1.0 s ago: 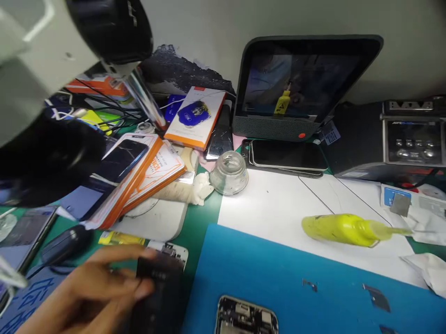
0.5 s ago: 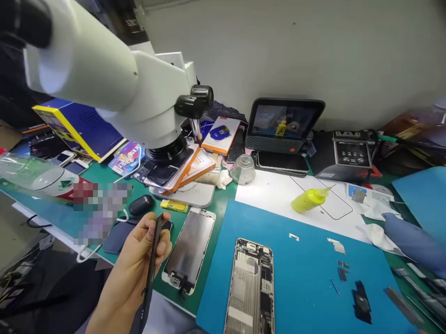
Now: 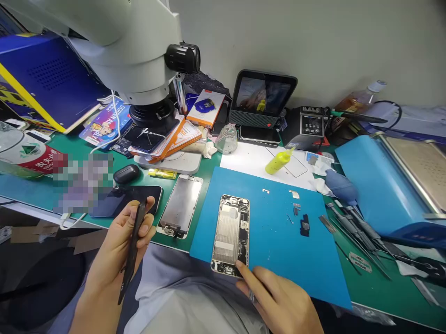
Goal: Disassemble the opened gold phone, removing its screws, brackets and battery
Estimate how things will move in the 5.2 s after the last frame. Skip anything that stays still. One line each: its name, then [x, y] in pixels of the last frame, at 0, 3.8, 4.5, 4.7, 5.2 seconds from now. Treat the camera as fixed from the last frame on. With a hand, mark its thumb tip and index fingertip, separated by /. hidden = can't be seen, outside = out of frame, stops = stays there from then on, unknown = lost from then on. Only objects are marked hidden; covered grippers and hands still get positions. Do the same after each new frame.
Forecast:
black phone battery: [132, 250] [164, 205] stops
gray precision screwdriver: [252, 296] [395, 272] [376, 259] [370, 257] [357, 252]
left hand: [143, 204]/[143, 205] [238, 165]/[230, 161] [231, 273]/[228, 248] [223, 265]/[220, 248] [217, 263]/[223, 242]
right hand: [257, 281]/[243, 264] [406, 261]/[417, 243] [368, 246]/[389, 233] [346, 240]/[386, 228] [334, 237]/[374, 222]

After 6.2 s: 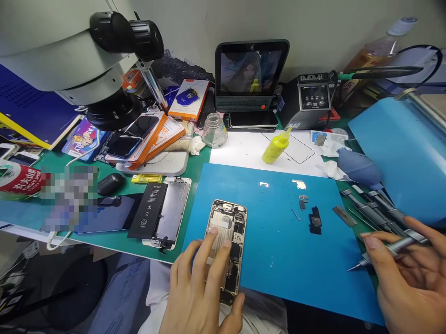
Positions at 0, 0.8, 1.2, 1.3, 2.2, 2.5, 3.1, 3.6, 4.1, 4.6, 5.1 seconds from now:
opened gold phone body: [226, 250] [229, 255] [227, 256] [232, 259] stops
gray precision screwdriver: [385, 251] [389, 257] [393, 257] [394, 256] [394, 259] [395, 260] [393, 260] stops
left hand: [222, 281]/[224, 243] [206, 266]/[232, 241] [226, 229]/[232, 216] [234, 214]/[234, 208] [245, 176]/[238, 166] [249, 156]/[242, 147] [256, 204]/[250, 195] [262, 232]/[260, 221] [264, 224]/[261, 215] [261, 230]/[259, 221] [266, 221]/[263, 211]
right hand: [345, 234]/[405, 212] [369, 237]/[403, 217] [375, 238]/[407, 215] [379, 240]/[409, 215] [378, 243]/[398, 221] [383, 245]/[397, 222] [378, 243]/[391, 220] stops

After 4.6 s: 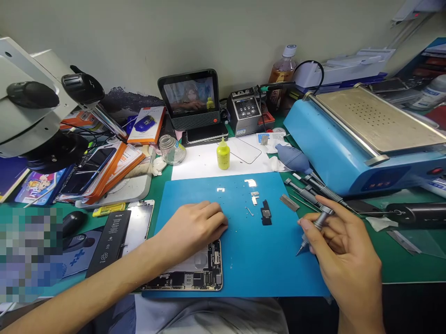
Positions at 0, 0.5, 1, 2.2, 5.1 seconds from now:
left hand: [223, 231]/[220, 223] [224, 222]/[222, 213] [214, 223]/[204, 225] [221, 231]/[213, 229] [203, 161]/[200, 162]

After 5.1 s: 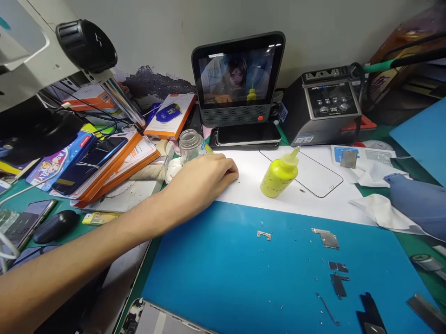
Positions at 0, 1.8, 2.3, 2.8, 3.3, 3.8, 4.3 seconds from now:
left hand: [234, 177]/[229, 177] outside/[276, 328] outside outside [256, 333]/[262, 333] [265, 313]/[273, 326] [255, 314]/[261, 320]

